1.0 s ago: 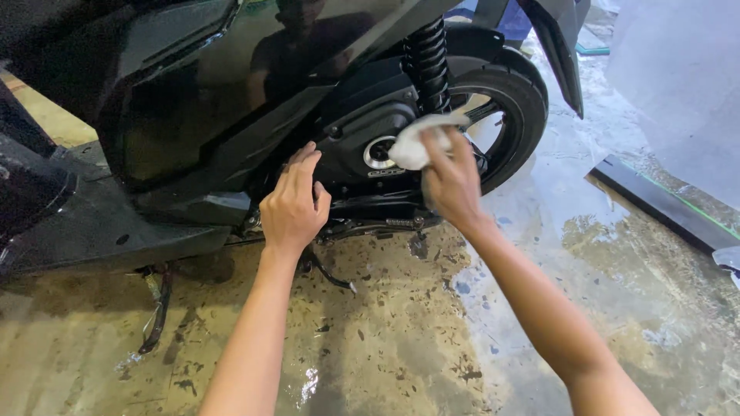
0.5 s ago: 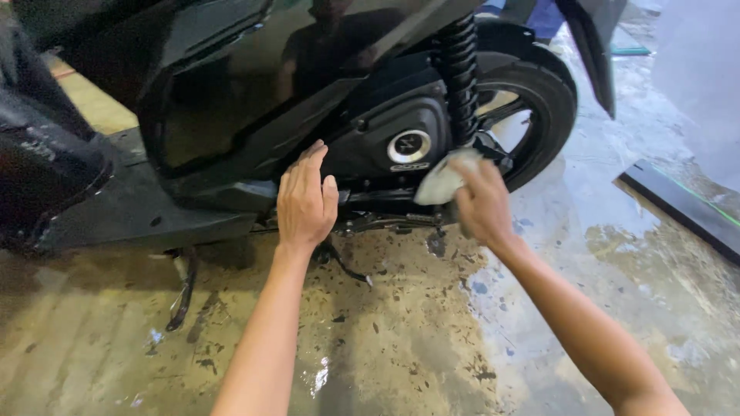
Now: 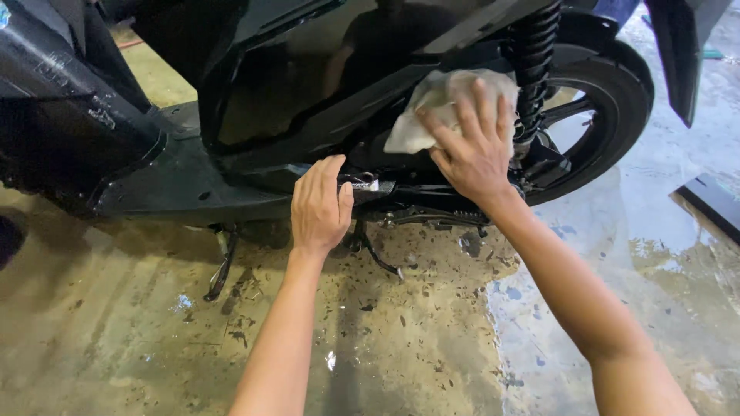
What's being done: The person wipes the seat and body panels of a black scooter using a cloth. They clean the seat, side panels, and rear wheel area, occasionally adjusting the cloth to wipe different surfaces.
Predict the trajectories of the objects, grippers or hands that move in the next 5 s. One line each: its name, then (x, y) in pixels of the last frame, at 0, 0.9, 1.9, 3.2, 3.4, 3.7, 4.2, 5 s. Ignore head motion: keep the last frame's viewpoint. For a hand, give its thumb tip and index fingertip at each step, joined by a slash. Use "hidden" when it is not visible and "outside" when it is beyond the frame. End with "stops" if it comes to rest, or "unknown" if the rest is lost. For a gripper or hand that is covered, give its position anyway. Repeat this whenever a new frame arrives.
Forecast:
white cleaning cloth: (451, 111) (399, 173) (445, 184) (501, 187) (555, 200) (507, 165) (508, 196) (528, 176)
left hand: (349, 183)/(341, 156) (347, 175)/(340, 145) (364, 169)/(360, 140) (389, 163)/(402, 127) (414, 176)/(437, 146) (458, 197)/(475, 168) (453, 217)/(469, 184) (481, 235)/(491, 203)
right hand: (427, 139)/(425, 115) (392, 174)/(385, 165) (462, 188)/(463, 184) (510, 192)/(506, 189) (563, 193)/(551, 167) (493, 187)/(511, 151) (511, 206)/(516, 193) (508, 197)/(520, 190)

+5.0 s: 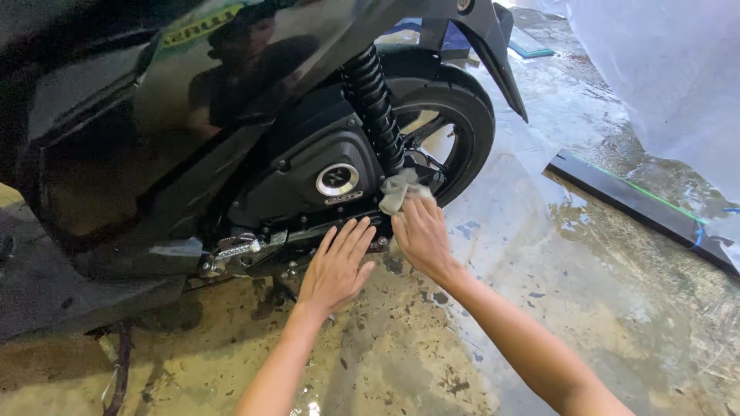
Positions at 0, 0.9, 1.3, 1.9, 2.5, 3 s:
white cleaning cloth: (401, 192) (430, 171) (412, 152) (419, 185) (441, 195) (406, 228)
left hand: (373, 259)/(374, 225) (400, 244)/(399, 209) (400, 244)/(399, 211) (401, 244)/(400, 210) (360, 240)/(360, 209) (353, 252)/(353, 222)
right hand: (390, 215)/(399, 206) (417, 170)/(413, 167) (400, 164)/(406, 160) (407, 153)/(421, 163) (443, 192)/(439, 169) (412, 230)/(412, 207)

